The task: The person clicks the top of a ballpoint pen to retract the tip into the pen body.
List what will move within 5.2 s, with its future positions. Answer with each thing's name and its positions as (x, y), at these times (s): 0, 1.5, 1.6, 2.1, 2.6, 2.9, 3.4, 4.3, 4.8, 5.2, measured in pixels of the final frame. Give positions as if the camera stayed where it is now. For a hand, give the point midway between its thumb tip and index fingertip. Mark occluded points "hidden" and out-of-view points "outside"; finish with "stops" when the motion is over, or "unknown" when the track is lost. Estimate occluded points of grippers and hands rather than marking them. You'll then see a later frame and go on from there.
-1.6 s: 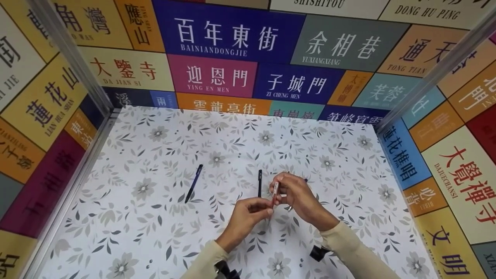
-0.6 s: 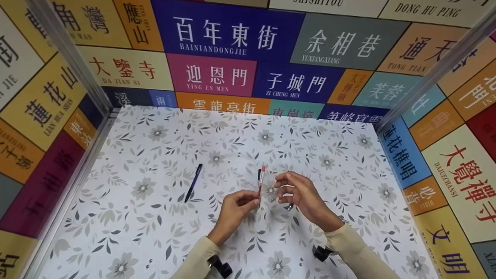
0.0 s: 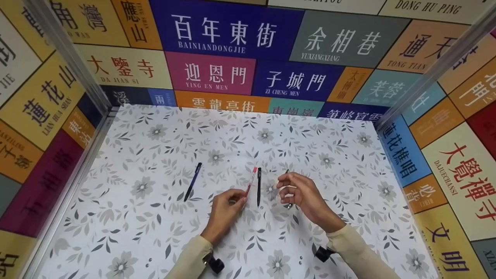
red pen: (250, 186) (234, 181) (233, 182) (221, 179) stops
left hand: (252, 193) (236, 187) (234, 186) (224, 181) (224, 179) (239, 184) (252, 191) (261, 186) (263, 182) (265, 181)
right hand: (288, 174) (290, 177) (289, 177) (289, 178) (292, 179) (295, 179) (298, 179) (299, 180) stops

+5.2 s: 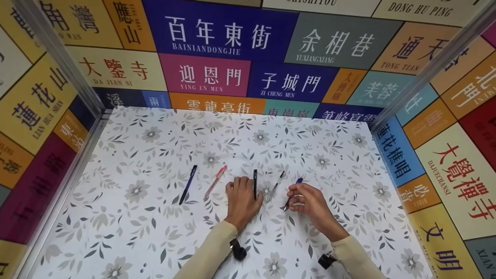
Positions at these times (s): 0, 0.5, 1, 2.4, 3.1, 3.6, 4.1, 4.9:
black pen: (255, 188) (255, 188) (256, 187) (256, 186) (263, 192) (266, 198) (268, 198) (271, 199)
left hand: (261, 183) (260, 185) (261, 185) (261, 186) (268, 193) (271, 198) (273, 199) (276, 200)
right hand: (297, 183) (298, 185) (298, 185) (297, 184) (298, 183) (294, 180) (291, 180) (285, 178)

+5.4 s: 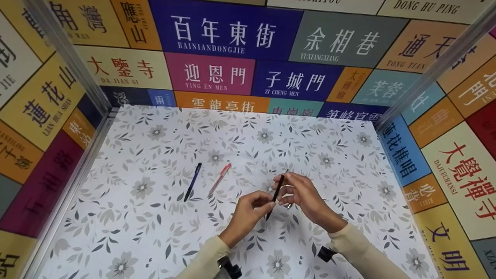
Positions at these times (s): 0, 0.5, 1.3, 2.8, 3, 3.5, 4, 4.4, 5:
black pen: (275, 197) (274, 197) (272, 196) (275, 195) (275, 196) (274, 197) (274, 198) (274, 195) (265, 187)
left hand: (280, 198) (280, 197) (279, 196) (280, 199) (281, 199) (280, 200) (280, 200) (279, 198) (269, 190)

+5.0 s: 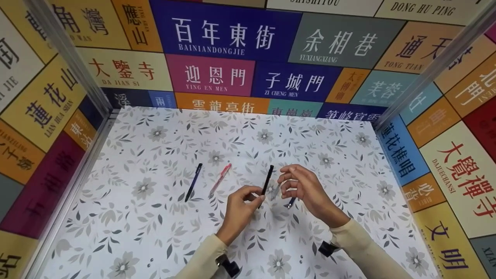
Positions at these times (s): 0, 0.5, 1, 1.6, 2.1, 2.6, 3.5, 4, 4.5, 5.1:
black pen: (265, 187) (252, 184) (244, 181) (240, 181) stops
left hand: (270, 190) (255, 187) (247, 184) (241, 185) (245, 181) (268, 192) (279, 191) (282, 190) (284, 185) (285, 184)
right hand: (289, 166) (292, 169) (293, 170) (293, 171) (297, 171) (304, 174) (309, 177) (315, 179) stops

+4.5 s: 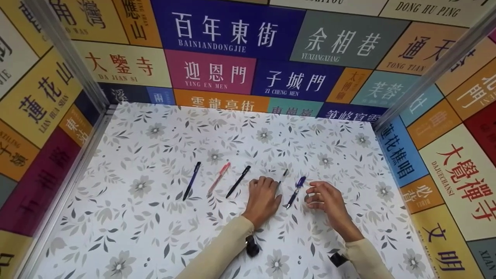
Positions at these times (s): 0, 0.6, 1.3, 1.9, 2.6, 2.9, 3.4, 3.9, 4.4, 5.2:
clear pen with black grip: (280, 183) (280, 183) (281, 185) (275, 188) (273, 186) (273, 187) (270, 188) (272, 191) (276, 194) (280, 196)
left hand: (283, 185) (284, 184) (281, 184) (277, 188) (276, 188) (277, 188) (275, 188) (277, 190) (281, 194) (284, 196)
right hand: (317, 181) (316, 182) (316, 184) (315, 184) (314, 183) (312, 182) (309, 180) (302, 177) (295, 174) (289, 173)

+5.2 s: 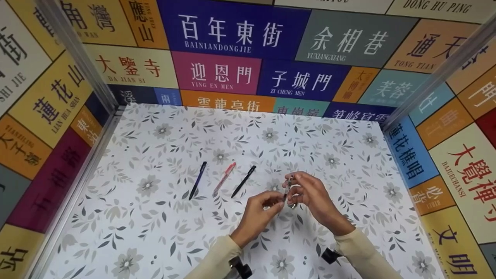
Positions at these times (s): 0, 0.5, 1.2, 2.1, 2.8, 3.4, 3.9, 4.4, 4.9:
left hand: (290, 196) (290, 197) (291, 197) (292, 198) (292, 198) (282, 196) (282, 196) (282, 193) (281, 191)
right hand: (295, 173) (294, 174) (294, 177) (293, 178) (295, 176) (301, 175) (304, 177) stops

